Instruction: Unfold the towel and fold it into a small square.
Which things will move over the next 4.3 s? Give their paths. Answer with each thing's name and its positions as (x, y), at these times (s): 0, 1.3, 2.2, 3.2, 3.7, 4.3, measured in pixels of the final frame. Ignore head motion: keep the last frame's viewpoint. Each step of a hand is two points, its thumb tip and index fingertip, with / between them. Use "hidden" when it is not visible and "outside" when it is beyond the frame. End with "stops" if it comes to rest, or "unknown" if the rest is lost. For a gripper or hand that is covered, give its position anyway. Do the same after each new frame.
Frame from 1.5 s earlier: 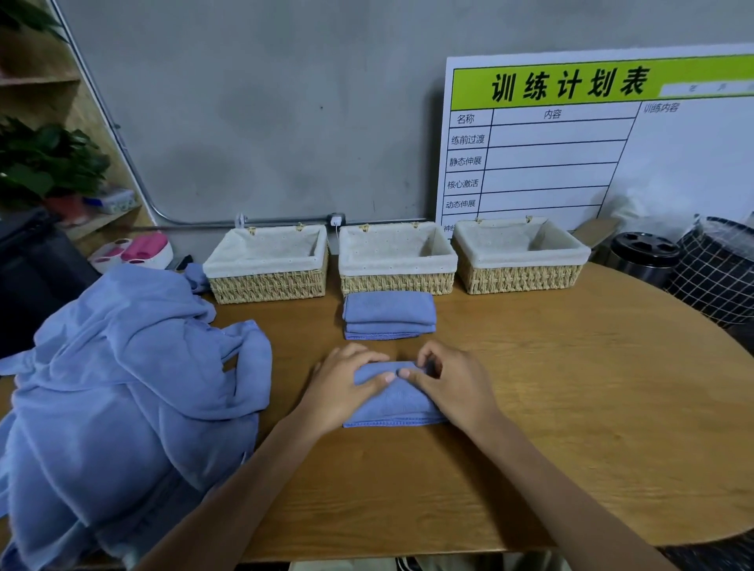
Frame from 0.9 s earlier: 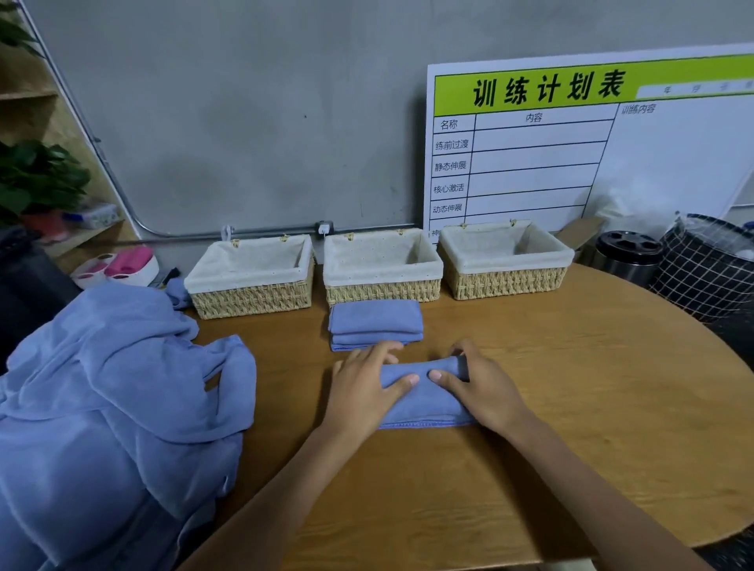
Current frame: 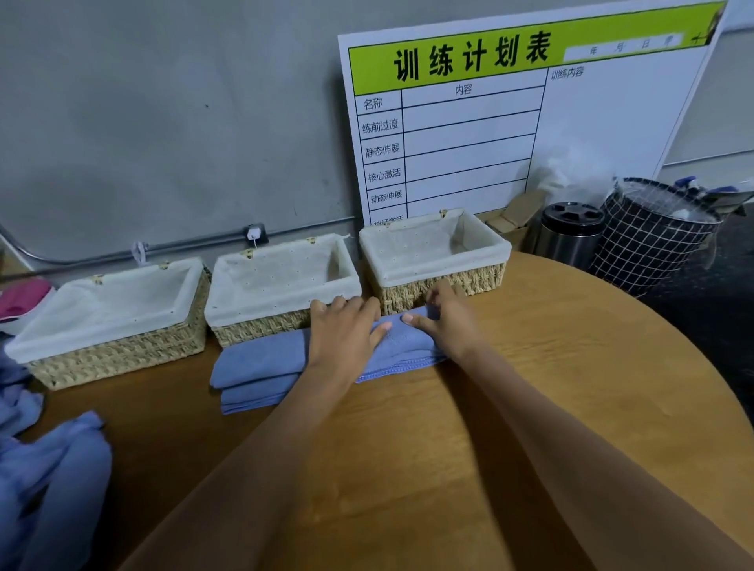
blue towel with printed logo: (53, 489) (53, 489) (95, 495) (325, 389) (329, 415) (346, 408)
left hand: (386, 318)/(370, 318) (357, 325)/(359, 320) outside (151, 429)/(149, 438) (247, 480)/(238, 477) (308, 505)/(311, 458)
right hand: (405, 316)/(430, 304) (409, 310)/(425, 302) outside (406, 336)/(409, 361) (339, 467)/(347, 457) (376, 465)/(385, 476)

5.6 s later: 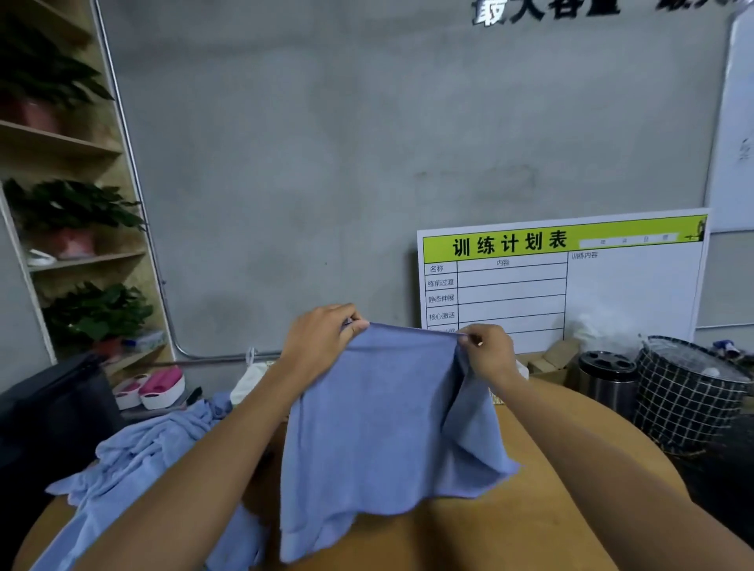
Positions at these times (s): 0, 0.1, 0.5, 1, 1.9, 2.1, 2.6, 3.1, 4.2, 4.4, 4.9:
blue towel with printed logo: (386, 424) (378, 423) (383, 380) (380, 364) (399, 426) (411, 476) (435, 534) (431, 527) (441, 526) (441, 524) (429, 527)
left hand: (362, 321)/(354, 328) (355, 316)/(348, 324) (305, 308)/(295, 317) (310, 261)/(275, 277) (297, 306)/(264, 314) (332, 368)/(310, 373) (376, 482)/(375, 476) (338, 483)/(318, 461) (328, 481)/(314, 466) (323, 466)/(315, 459) (317, 441)/(321, 443)
right hand: (466, 342)/(457, 346) (469, 329)/(454, 326) (451, 301)/(456, 312) (514, 274)/(493, 266) (531, 273)/(518, 287) (507, 344)/(502, 354) (486, 456)/(482, 455) (523, 448)/(525, 443) (532, 450)/(534, 433) (531, 450)/(535, 437) (508, 436)/(507, 435)

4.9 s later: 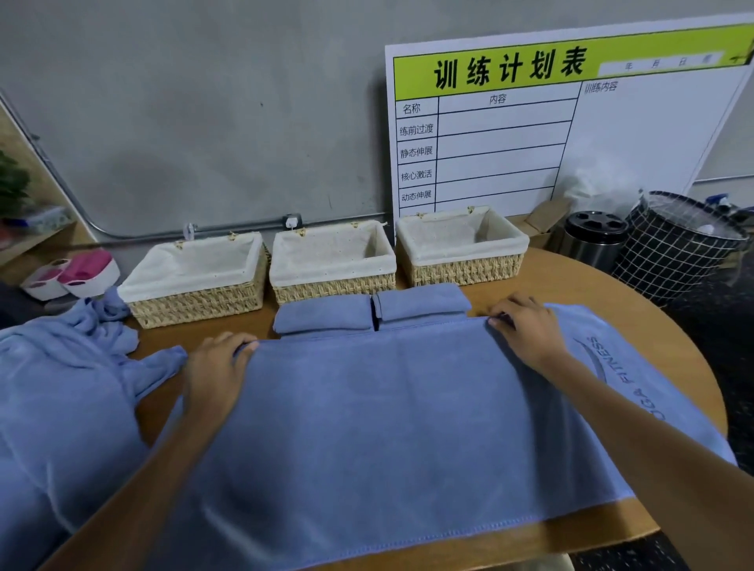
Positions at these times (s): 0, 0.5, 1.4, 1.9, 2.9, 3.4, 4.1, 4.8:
blue towel with printed logo: (395, 430) (410, 444) (398, 404) (405, 416) (409, 397) (427, 401) (418, 403) (405, 410)
left hand: (247, 343)/(253, 345) (245, 401)/(251, 406) (234, 407)/(240, 413) (231, 430)/(228, 434) (236, 441)/(231, 443) (197, 480)/(207, 456) (206, 411)/(214, 396) (212, 391)/(245, 376)
right hand: (496, 321)/(494, 319) (538, 363)/(539, 369) (557, 369)/(547, 370) (562, 377)/(554, 378) (590, 372)/(582, 375) (285, 471)/(293, 452) (208, 456)/(226, 453) (240, 445)/(243, 440)

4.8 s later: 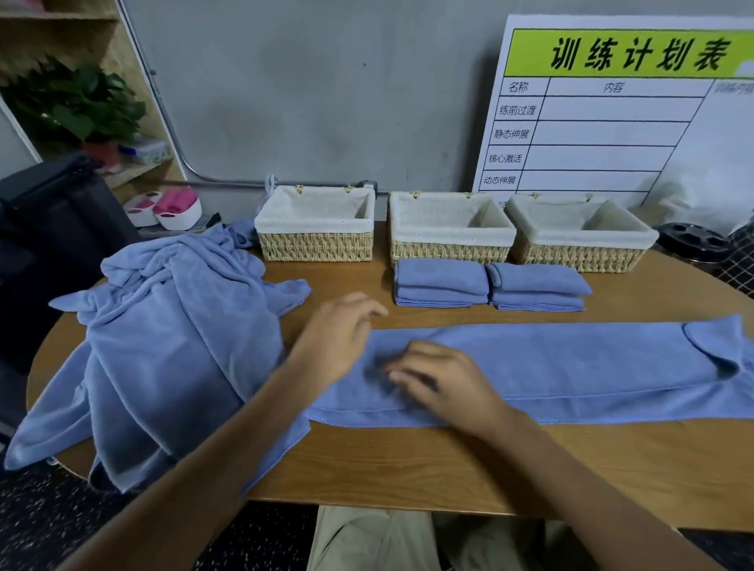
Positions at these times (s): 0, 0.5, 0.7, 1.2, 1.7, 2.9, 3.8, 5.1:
blue towel with printed logo: (530, 373) (519, 375) (519, 375) (490, 369) (515, 367) (602, 394) (581, 370) (592, 375)
left hand: (357, 321)/(383, 314) (422, 400)/(403, 340) (466, 372)/(434, 330) (683, 369)/(672, 356) outside/(728, 350) outside (678, 395)/(667, 395) (605, 402)/(596, 408)
right hand: (392, 370)/(386, 368) (531, 378)/(521, 340) (578, 366)/(553, 352) outside outside outside outside outside

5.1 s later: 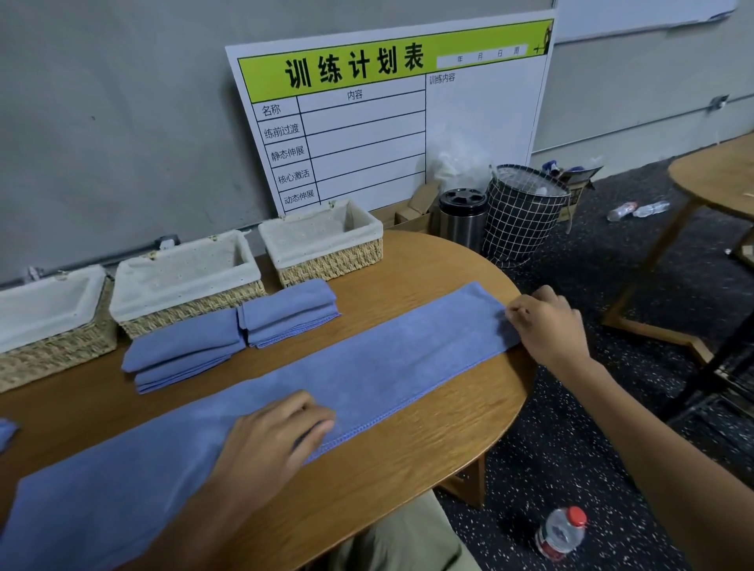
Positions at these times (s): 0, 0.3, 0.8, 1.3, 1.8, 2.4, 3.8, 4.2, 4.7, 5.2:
blue towel with printed logo: (295, 403) (293, 414) (293, 414) (293, 414) (293, 413) (292, 415) (292, 415) (301, 400) (357, 400) (295, 421)
left hand: (325, 417)/(330, 422) (308, 427)/(296, 378) (232, 481)/(222, 418) outside/(72, 565) outside outside (420, 321)/(419, 319) (479, 294)/(473, 294) (473, 271)/(476, 259) (376, 240)/(401, 242)
right hand: (514, 313)/(511, 314) (454, 327)/(449, 306) (452, 329)/(449, 304) (222, 475)/(218, 451) (184, 511)/(197, 502) (184, 525)/(197, 515) (491, 317)/(489, 319) (492, 317)/(501, 314) (496, 305)/(509, 314) (417, 297)/(425, 313)

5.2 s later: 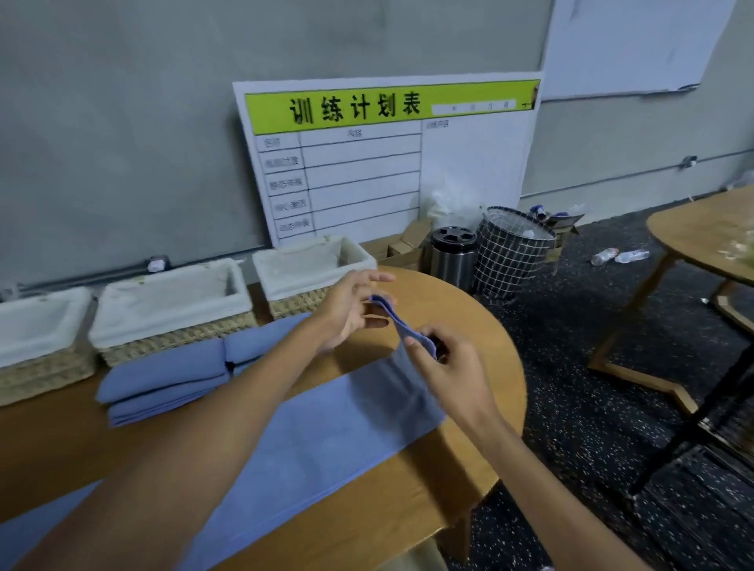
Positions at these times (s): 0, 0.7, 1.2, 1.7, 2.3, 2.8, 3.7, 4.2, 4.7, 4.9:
blue towel with printed logo: (277, 465) (125, 534) (144, 528) (144, 528) (174, 512) (303, 436) (226, 475) (232, 486) (228, 474) (216, 453)
left hand: (371, 279)/(396, 283) outside/(13, 421) (133, 488)/(154, 450) (76, 545)/(89, 469) (233, 413)/(242, 384) (368, 335)/(374, 333) (145, 387)/(186, 426) (249, 435)/(245, 392) (218, 445)/(204, 384) (216, 395)/(218, 359)
right hand: (410, 340)/(416, 357) outside (175, 454)/(190, 442) (217, 471)/(236, 415) (286, 421)/(300, 419) (397, 371)/(407, 352) (157, 546)/(152, 516) (260, 449)/(275, 407) (253, 435)/(270, 419) (238, 410)/(247, 391)

